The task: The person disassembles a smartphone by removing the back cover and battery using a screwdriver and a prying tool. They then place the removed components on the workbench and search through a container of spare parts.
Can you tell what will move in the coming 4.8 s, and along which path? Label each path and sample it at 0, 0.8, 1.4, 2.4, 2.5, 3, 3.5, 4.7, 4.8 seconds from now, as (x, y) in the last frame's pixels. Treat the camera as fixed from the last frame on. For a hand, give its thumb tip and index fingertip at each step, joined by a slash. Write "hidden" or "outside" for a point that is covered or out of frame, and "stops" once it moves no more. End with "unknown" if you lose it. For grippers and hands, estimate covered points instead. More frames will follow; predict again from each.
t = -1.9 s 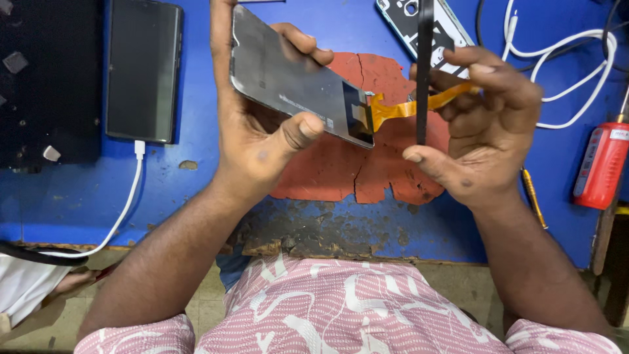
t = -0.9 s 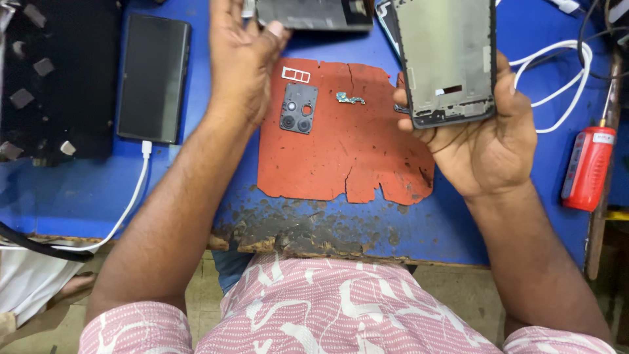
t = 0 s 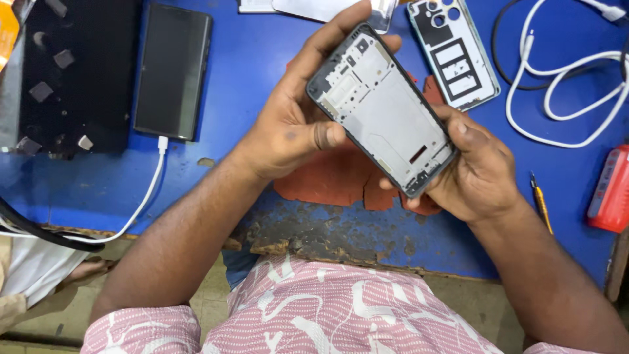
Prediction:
black and silver phone midframe: (381, 110) (389, 135) (370, 179) (379, 178) stops
small teal circuit board: (363, 103) (363, 103) (363, 103) (367, 107) (367, 110) (390, 130) (389, 132) (393, 138) (392, 137)
narrow black speaker module: (424, 114) (424, 114) (424, 114) (418, 116) (416, 121) hidden hidden (431, 137) (431, 137)
left hand: (340, 142)/(356, 14) (338, 151)/(322, 51) (314, 127)/(321, 85) (354, 112)/(354, 100) (355, 112)/(353, 101) (372, 136)/(363, 134) (375, 144)/(375, 131) stops
right hand: (465, 117)/(407, 111) (387, 186)/(400, 106) (379, 220)/(370, 162) (414, 133)/(420, 115) (411, 138)/(419, 119) (403, 136)/(400, 118) (407, 137)/(407, 121) (407, 145)/(405, 135) (407, 146)/(405, 136)

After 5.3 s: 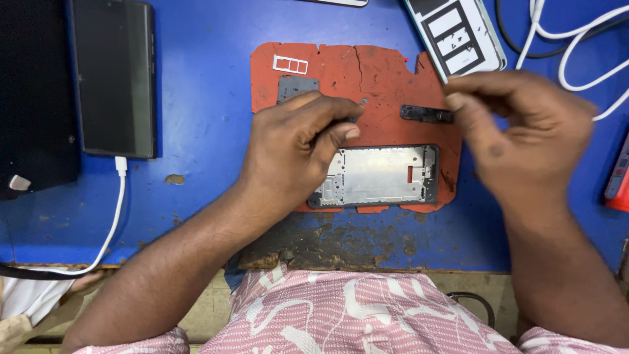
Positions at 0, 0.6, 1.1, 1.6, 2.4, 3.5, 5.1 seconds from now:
small teal circuit board: (358, 110) (359, 127) stops
tiny silver connector: (480, 136) (480, 136) (480, 136) (458, 121) (424, 100) (367, 122) hidden
left hand: (356, 129)/(358, 114) (326, 111)/(333, 100) (293, 90)/(302, 85) (304, 101)/(308, 92) (303, 109)/(307, 99) (255, 87)/(253, 81) outside
right hand: (456, 96)/(456, 86) (506, 108)/(503, 95) (517, 117)/(523, 103) (479, 138)/(486, 122) (437, 104)/(423, 84) (427, 132)/(434, 128) unknown

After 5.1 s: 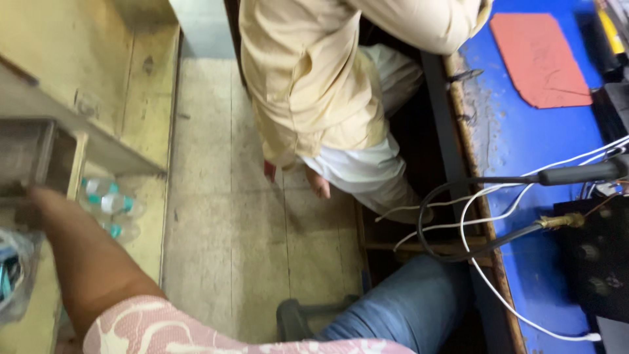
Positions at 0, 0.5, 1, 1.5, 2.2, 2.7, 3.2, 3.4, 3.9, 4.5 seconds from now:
translucent gray lidded container: (34, 157) (54, 184) (103, 198) (509, 281) (565, 314) (564, 304) (583, 318) (594, 323) stops
small white packet with black stripes: hidden hidden hidden hidden hidden (566, 294) (566, 294) (566, 294) (588, 295) (605, 312)
left hand: (22, 164)/(12, 175) (17, 199)/(36, 206) (89, 217)/(78, 201) (454, 258)/(469, 198) (540, 320)/(526, 233) (555, 307)/(525, 221) (549, 289)/(522, 226) (564, 265)/(563, 239) (528, 307)/(543, 299) (536, 310)/(564, 310)

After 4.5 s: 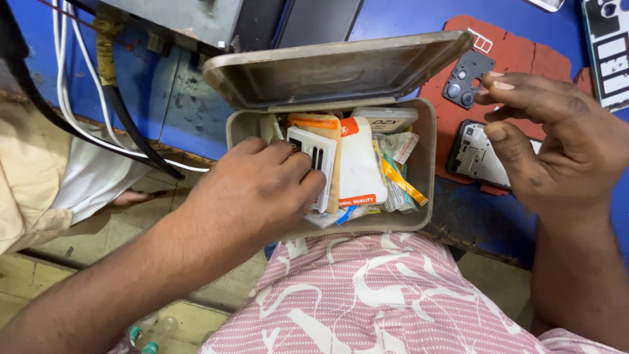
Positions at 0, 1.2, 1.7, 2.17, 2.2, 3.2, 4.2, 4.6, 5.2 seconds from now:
small white packet with black stripes: (312, 162) (270, 134) (303, 126) (303, 126) (303, 126) (303, 126) hidden hidden hidden
tan packet with orange top: (328, 152) (315, 158) (314, 122) (286, 124) (285, 124) hidden hidden hidden hidden
white pouch with orange-red bands: (359, 162) (359, 162) (351, 121) (320, 120) (319, 120) (290, 123) (261, 116) stops
small white DZX case: (385, 120) (385, 120) (385, 120) (385, 120) (385, 120) (385, 120) (385, 120) (385, 120) (340, 170)
long yellow carrier strip: hidden hidden hidden (388, 152) (388, 152) (388, 152) (388, 152) (381, 149) (362, 135)
clear plastic parts bag: hidden hidden hidden hidden hidden hidden (321, 185) (333, 193) (362, 207)
left hand: (289, 209)/(298, 189) (302, 183)/(322, 149) (395, 216)/(391, 190) (375, 218)/(356, 194) (374, 219)/(355, 194) (337, 222)/(322, 203) (299, 212)/(282, 195) (297, 210)/(284, 196) (293, 209)/(283, 198)
right hand: (485, 121)/(505, 88) (477, 125)/(491, 103) (454, 203)/(440, 188) (444, 200)/(436, 189) (444, 201)/(435, 189) (440, 193)/(433, 181) (430, 187)/(412, 178) (361, 217)/(339, 192) (362, 194)/(339, 158)

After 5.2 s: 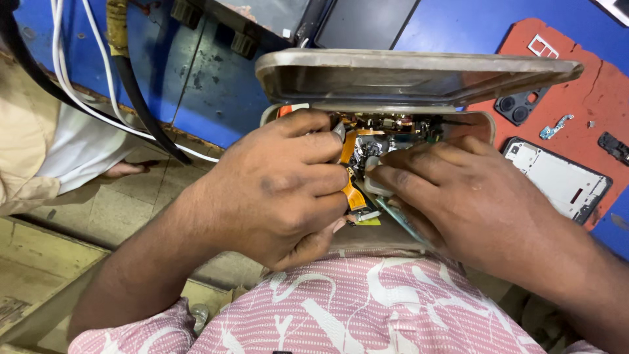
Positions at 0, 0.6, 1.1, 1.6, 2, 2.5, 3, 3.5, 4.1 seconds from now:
white pouch with orange-red bands: (293, 109) (289, 109) (289, 110) (292, 107) (289, 109) (278, 110) (279, 112) (287, 113) (281, 114)
small white DZX case: (378, 177) (382, 173) (388, 166) (396, 157) (400, 158) (406, 159) stops
yellow carrier strip with two connectors: hidden hidden hidden hidden hidden (415, 171) (413, 170) (390, 138) (390, 138)
long yellow carrier strip: (405, 139) (386, 121) (386, 121) hidden hidden hidden hidden hidden hidden
clear plastic parts bag: (401, 220) (397, 210) (393, 208) (400, 212) (406, 214) (414, 217) stops
orange flex cable bunch: (351, 177) (351, 177) (351, 177) (367, 165) (359, 155) (353, 166) (353, 166) (361, 143) (349, 157)
left hand: (330, 222)/(319, 210) (331, 224)/(316, 208) (330, 222)/(318, 207) (322, 222)/(312, 206) (321, 219)/(306, 208) (317, 218)/(304, 207) (313, 218)/(300, 208) (308, 230)/(304, 208) (325, 231)/(309, 205)
right hand: (402, 207)/(380, 165) (396, 196)/(382, 155) (397, 212)/(372, 177) (405, 216)/(368, 188) (382, 212)/(356, 184) (454, 182)/(448, 154) (447, 181)/(447, 154) (394, 225)/(358, 210) (338, 260)/(350, 240)

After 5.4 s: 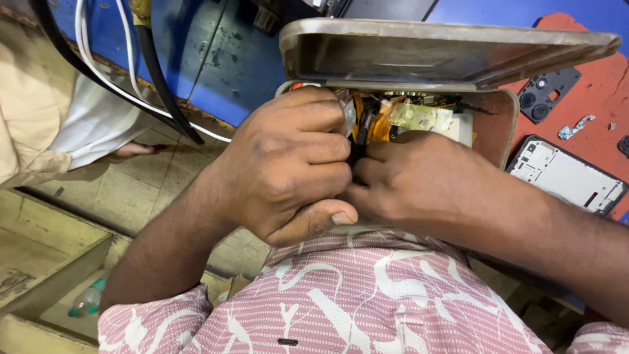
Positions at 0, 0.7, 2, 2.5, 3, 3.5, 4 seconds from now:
white pouch with orange-red bands: (303, 86) (301, 85) (302, 90) (303, 92) (301, 94) (295, 96) (308, 187)
small white DZX case: (447, 128) (425, 139) (403, 143) hidden hidden hidden hidden
yellow carrier strip with three connectors: hidden (373, 198) (373, 198) (373, 198) (379, 186) (392, 169) hidden
left hand: (357, 221)/(315, 189) (360, 217)/(311, 188) (361, 219)/(312, 192) (360, 223)/(313, 193) (359, 222)/(317, 194) (348, 221)/(320, 191) (269, 238)/(307, 133)
right hand: (381, 206)/(373, 190) (448, 190)/(415, 158) (433, 195)/(447, 172) (432, 203)/(405, 177) (408, 189)/(390, 166) (430, 166)/(417, 144) (392, 222)/(363, 201)

